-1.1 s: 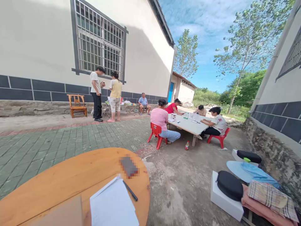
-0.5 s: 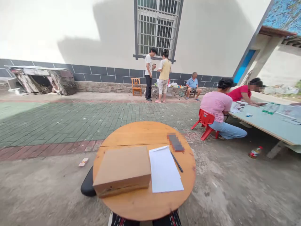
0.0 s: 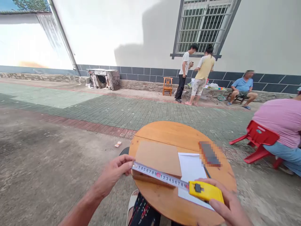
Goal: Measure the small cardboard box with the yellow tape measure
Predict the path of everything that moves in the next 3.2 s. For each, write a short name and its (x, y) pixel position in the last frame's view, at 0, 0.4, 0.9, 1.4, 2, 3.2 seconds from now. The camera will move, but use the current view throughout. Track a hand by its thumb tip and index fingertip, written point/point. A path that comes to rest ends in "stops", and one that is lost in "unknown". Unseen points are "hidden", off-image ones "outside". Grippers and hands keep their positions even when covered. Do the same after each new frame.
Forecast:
small cardboard box: (158, 162) (158, 162) (158, 162) (158, 163) (158, 163) (153, 171)
yellow tape measure: hidden (191, 160) (204, 174) (195, 166) (194, 190) (199, 185)
left hand: (135, 162)/(137, 163) (136, 145)/(136, 147) (157, 147)/(159, 148) unknown

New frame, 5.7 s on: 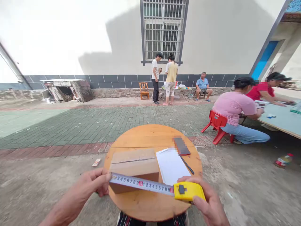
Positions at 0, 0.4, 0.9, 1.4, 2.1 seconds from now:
yellow tape measure: (189, 191) (166, 158) (153, 149) (160, 147) (164, 143)
left hand: (104, 177)/(96, 195) (105, 157)/(104, 161) (103, 160)/(102, 163) (107, 159)/(103, 163) (112, 155)/(109, 156)
right hand: (186, 198)/(179, 186) (165, 157)/(163, 152) (152, 146)/(152, 146) (158, 144)/(158, 144) (164, 140)/(162, 141)

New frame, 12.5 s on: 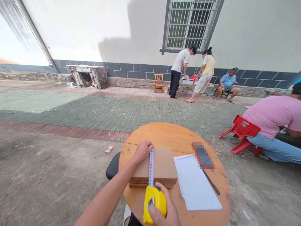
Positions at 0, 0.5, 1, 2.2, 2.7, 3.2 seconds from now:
yellow tape measure: (155, 204) (155, 203) (153, 205) hidden (189, 172) (192, 191)
left hand: (156, 145)/(152, 149) (156, 144)/(152, 149) (156, 144)/(152, 148) (132, 162)/(131, 156) (138, 159)/(134, 154) (127, 171)/(124, 164)
right hand: (153, 203)/(155, 185) (145, 210)/(154, 184) (143, 212)/(152, 182) unknown

